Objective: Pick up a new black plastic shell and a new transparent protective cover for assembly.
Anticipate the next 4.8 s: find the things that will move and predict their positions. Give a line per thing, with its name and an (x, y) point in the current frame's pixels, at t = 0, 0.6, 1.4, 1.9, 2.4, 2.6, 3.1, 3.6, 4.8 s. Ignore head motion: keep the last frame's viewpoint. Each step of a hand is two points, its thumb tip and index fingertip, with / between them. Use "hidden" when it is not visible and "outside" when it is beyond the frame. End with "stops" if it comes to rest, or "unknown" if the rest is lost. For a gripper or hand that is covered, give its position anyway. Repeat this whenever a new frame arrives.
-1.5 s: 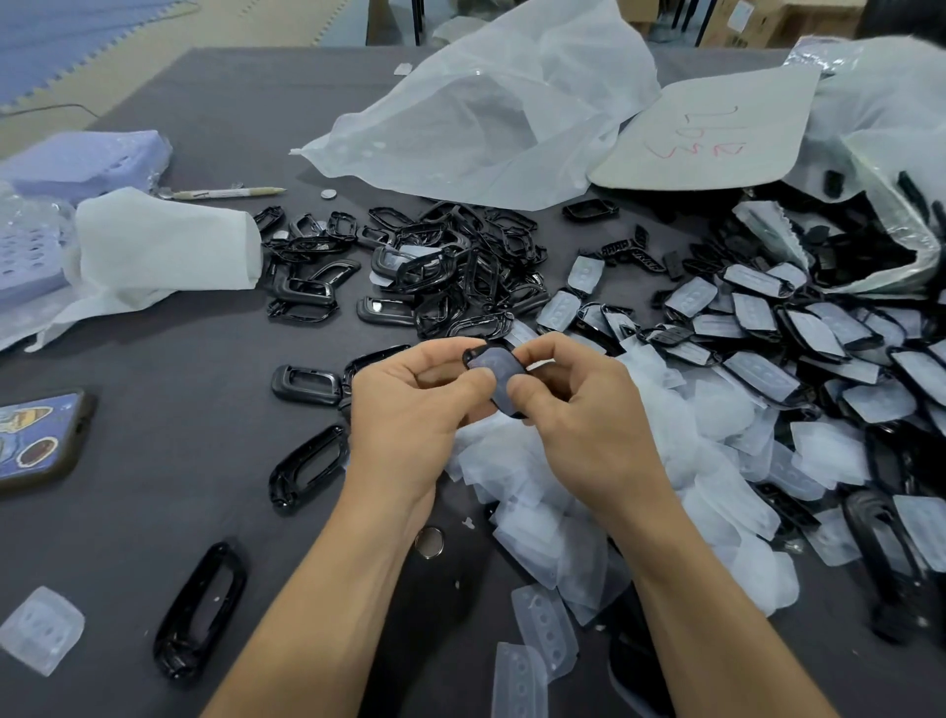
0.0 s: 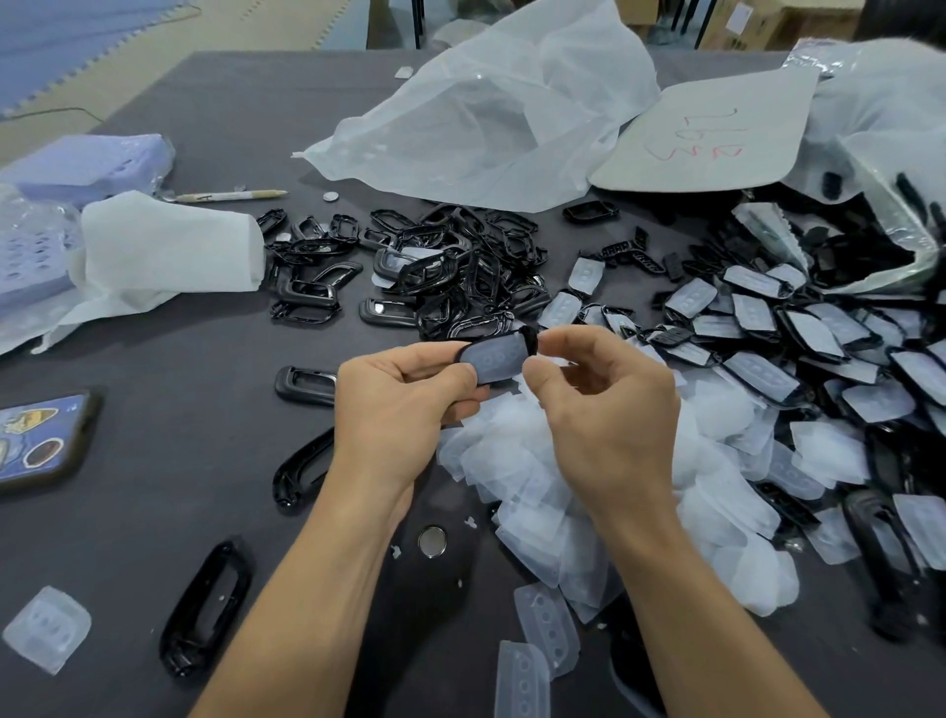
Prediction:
black key fob shell with fitted clear cover: (495, 357) (513, 379) (516, 378) (517, 376) (514, 372) (512, 376) (513, 379) (517, 383) (602, 349)
left hand: (471, 375)/(475, 354) (488, 380)/(502, 358) (491, 379)/(508, 363) (493, 380)/(510, 366) (486, 378)/(498, 359) (489, 382)/(504, 365) (492, 384)/(507, 363) (501, 381)/(512, 373) (464, 348)/(463, 336)
right hand: (530, 355)/(538, 341) (520, 363)/(536, 370) (536, 351)/(526, 363) (530, 346)/(527, 364) (528, 385)/(517, 354) (533, 389)/(512, 354) (538, 375)/(516, 362) (527, 370)/(524, 374) (601, 380)/(614, 326)

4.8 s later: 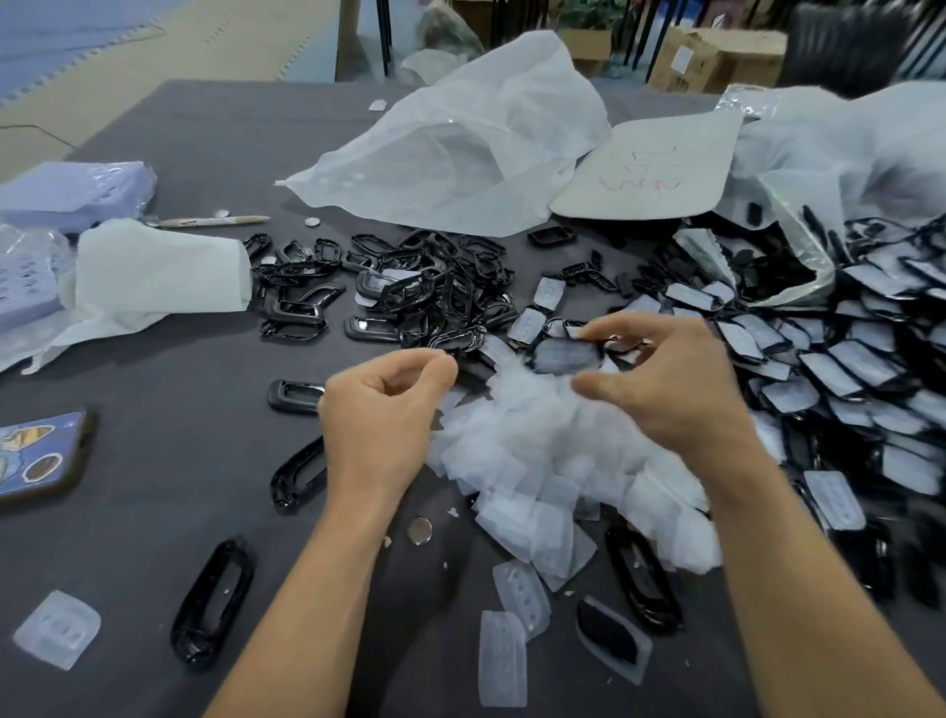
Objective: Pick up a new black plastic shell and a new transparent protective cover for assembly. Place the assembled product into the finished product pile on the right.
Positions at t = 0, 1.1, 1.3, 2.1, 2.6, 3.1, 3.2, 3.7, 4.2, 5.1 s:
black key fob shell with fitted clear cover: (566, 355) (706, 299) stops
glossy black plastic shell frame: hidden (374, 338) (368, 347) (383, 353) (434, 362) (446, 366) (450, 368) (460, 376) (464, 378) (461, 367)
small black button insert: hidden (471, 391) (471, 391) (469, 378) (463, 364) (466, 367) (464, 374) (466, 383) (465, 379) (462, 369)
left hand: (448, 357)/(447, 346) (358, 338)/(380, 337) (360, 331)/(381, 341) (403, 375)/(389, 326) (432, 389)/(426, 332) (444, 387)/(436, 340) (449, 388)/(443, 344) (457, 383)/(463, 342) (463, 380)/(466, 345) (454, 371)/(455, 339)
right hand: (566, 383)/(575, 336) (500, 337)/(468, 323) (495, 343)/(469, 348) (470, 381)/(460, 374) (469, 365)/(468, 341) (461, 377)/(464, 349) (460, 376)/(460, 358) (472, 368)/(467, 363) (480, 364)/(472, 360) (473, 350)/(471, 394)

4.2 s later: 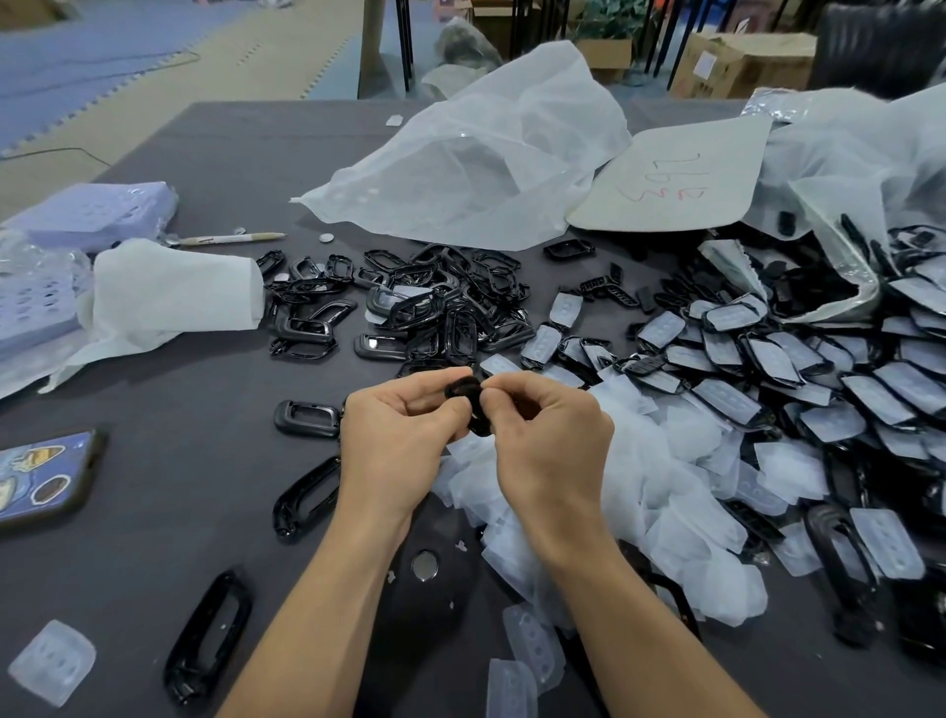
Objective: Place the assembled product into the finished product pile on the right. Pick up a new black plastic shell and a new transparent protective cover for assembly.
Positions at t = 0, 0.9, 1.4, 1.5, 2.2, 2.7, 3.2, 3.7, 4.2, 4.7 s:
glossy black plastic shell frame: (471, 403) (467, 393) (461, 396) (461, 393) (467, 382) (467, 383) (487, 377) (458, 391) (480, 400) (460, 388)
small black button insert: (473, 403) (468, 394) (463, 396) (463, 393) (468, 383) (468, 383) (487, 377) (459, 390) (480, 399) (461, 386)
translucent protective cover: hidden hidden hidden hidden hidden hidden hidden (504, 437) (515, 406) (502, 406)
left hand: (470, 405)/(473, 368) (459, 397)/(461, 363) (446, 392)/(451, 368) (447, 387)/(450, 360) (462, 384)/(478, 390) (460, 383)/(468, 401) (480, 377)/(477, 366) (455, 384)/(475, 387) (478, 395)/(499, 405) (463, 384)/(480, 399)
right hand: (488, 387)/(480, 383) (480, 374)/(478, 421) (475, 395)/(467, 407) (480, 391)/(470, 400) (482, 400)/(482, 364) (468, 410)/(476, 352) (508, 391)/(485, 360) (496, 432)/(483, 429) (498, 396)/(509, 409) (497, 397)/(500, 414)

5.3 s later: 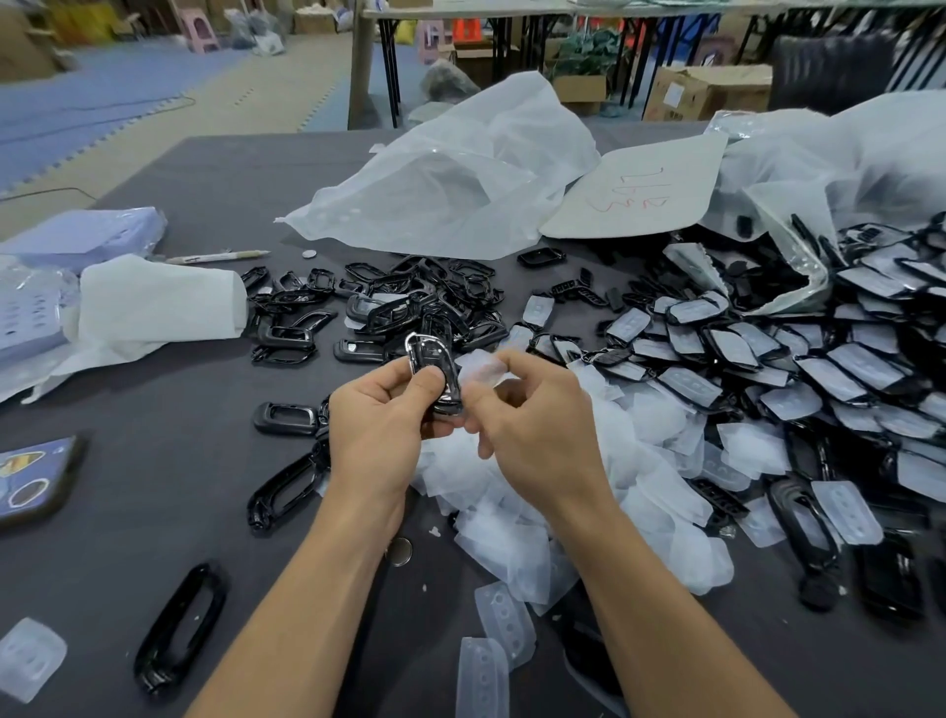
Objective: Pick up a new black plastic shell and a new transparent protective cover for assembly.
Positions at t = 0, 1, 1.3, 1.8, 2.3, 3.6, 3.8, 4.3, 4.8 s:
glossy black plastic shell frame: (435, 373) (427, 372) (429, 374) (444, 384) (448, 392) (481, 395) (481, 396) (488, 407) (489, 403)
small black button insert: (436, 373) (428, 372) (430, 374) (445, 381) (449, 387) hidden hidden hidden hidden
translucent protective cover: (482, 370) (487, 381) (497, 379) (492, 377) (476, 381) (482, 392) (481, 392) (488, 401) (488, 398)
left hand: (438, 371)/(455, 375) (425, 369)/(443, 383) (425, 368)/(446, 374) (442, 373)/(464, 362) (452, 385)/(468, 360) (484, 399)/(508, 378) (488, 393)/(510, 376) (495, 406)/(512, 383) (488, 397)/(505, 377)
right hand: (473, 374)/(472, 398) (472, 412)/(466, 369) (476, 394)/(476, 357) (475, 390)/(477, 372) (479, 384)/(481, 373) (485, 371)/(484, 379) (486, 371)/(484, 372) (492, 387)/(481, 362) (491, 385)/(491, 369)

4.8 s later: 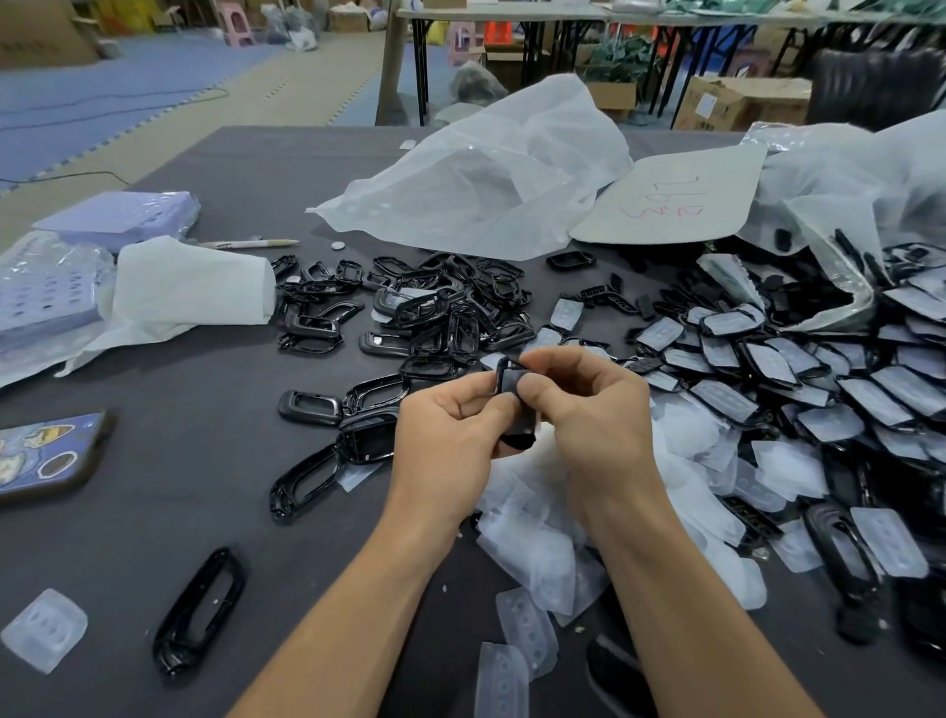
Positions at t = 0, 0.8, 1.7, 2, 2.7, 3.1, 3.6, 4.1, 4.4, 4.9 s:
glossy black plastic shell frame: (516, 403) (509, 394) (509, 393) (499, 385) (515, 392) (515, 395) (513, 392) (518, 401) (510, 401) (502, 402)
translucent protective cover: (516, 398) (509, 390) (518, 384) (519, 373) (517, 387) (516, 391) (517, 385) (519, 389) (534, 375) (563, 367)
left hand: (515, 397)/(534, 378) (502, 392)/(536, 375) (488, 384)/(525, 369) (481, 375)/(513, 359) (496, 387)/(522, 365) (498, 388)/(524, 369) (496, 387)/(522, 369) (502, 394)/(529, 378) (508, 410)/(528, 385) (499, 399)/(512, 381)
right hand: (519, 385)/(521, 368) (510, 374)/(519, 383) (527, 374)/(531, 380) (529, 371)/(540, 377) (527, 367)/(533, 378) (522, 371)/(524, 377) (519, 377)/(523, 368) (522, 373)/(526, 382) (542, 367)/(545, 374) (546, 380)/(556, 354)

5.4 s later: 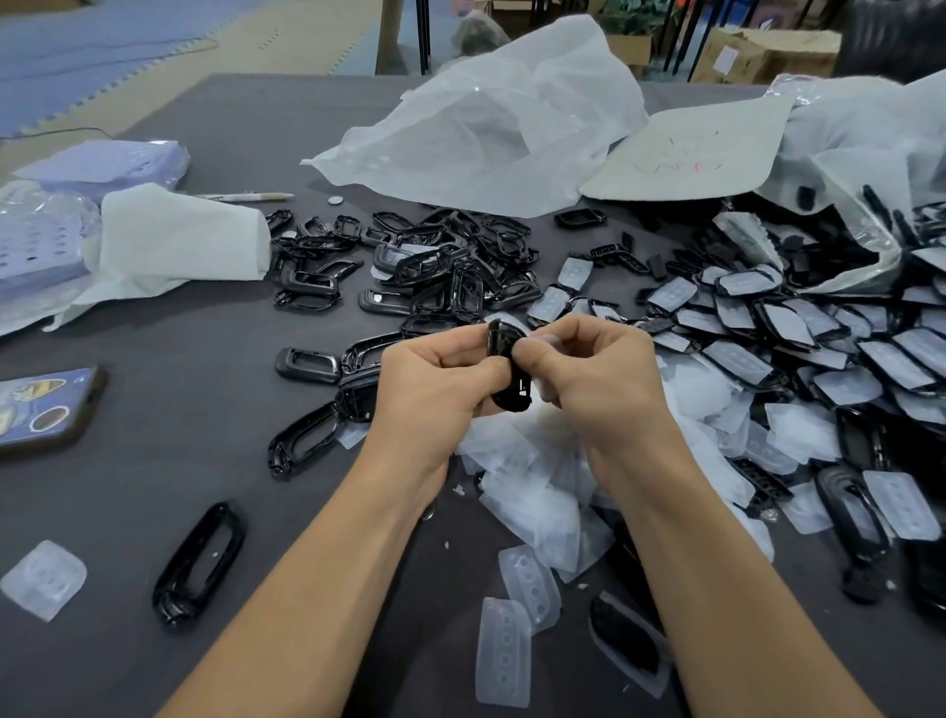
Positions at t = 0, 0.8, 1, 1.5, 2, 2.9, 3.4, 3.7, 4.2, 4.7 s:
glossy black plastic shell frame: (508, 366) (493, 375) (483, 371) (481, 370) (505, 392) (517, 395) (523, 389) (518, 389) (516, 391) (506, 358)
small black button insert: (508, 364) (493, 373) (483, 371) hidden hidden hidden hidden hidden hidden hidden
translucent protective cover: (547, 364) (536, 345) (512, 359) (508, 382) (515, 375) (517, 388) (518, 384) (518, 386) (517, 388) (509, 356)
left hand: (516, 374)/(528, 337) (491, 358)/(500, 348) (483, 358)/(502, 346) (486, 370)/(497, 337) (515, 374)/(521, 345) (488, 409)/(524, 353) (504, 395)/(524, 349) (500, 395)/(522, 347) (499, 393)/(518, 348) (491, 360)/(501, 335)
right hand: (512, 351)/(525, 361) (507, 344)/(523, 333) (516, 341)/(513, 335) (508, 368)/(512, 373) (513, 357)/(517, 360) (509, 369)/(512, 366) (516, 361)/(517, 367) (508, 358)/(511, 366) (501, 365)/(522, 364) (521, 367)/(526, 356)

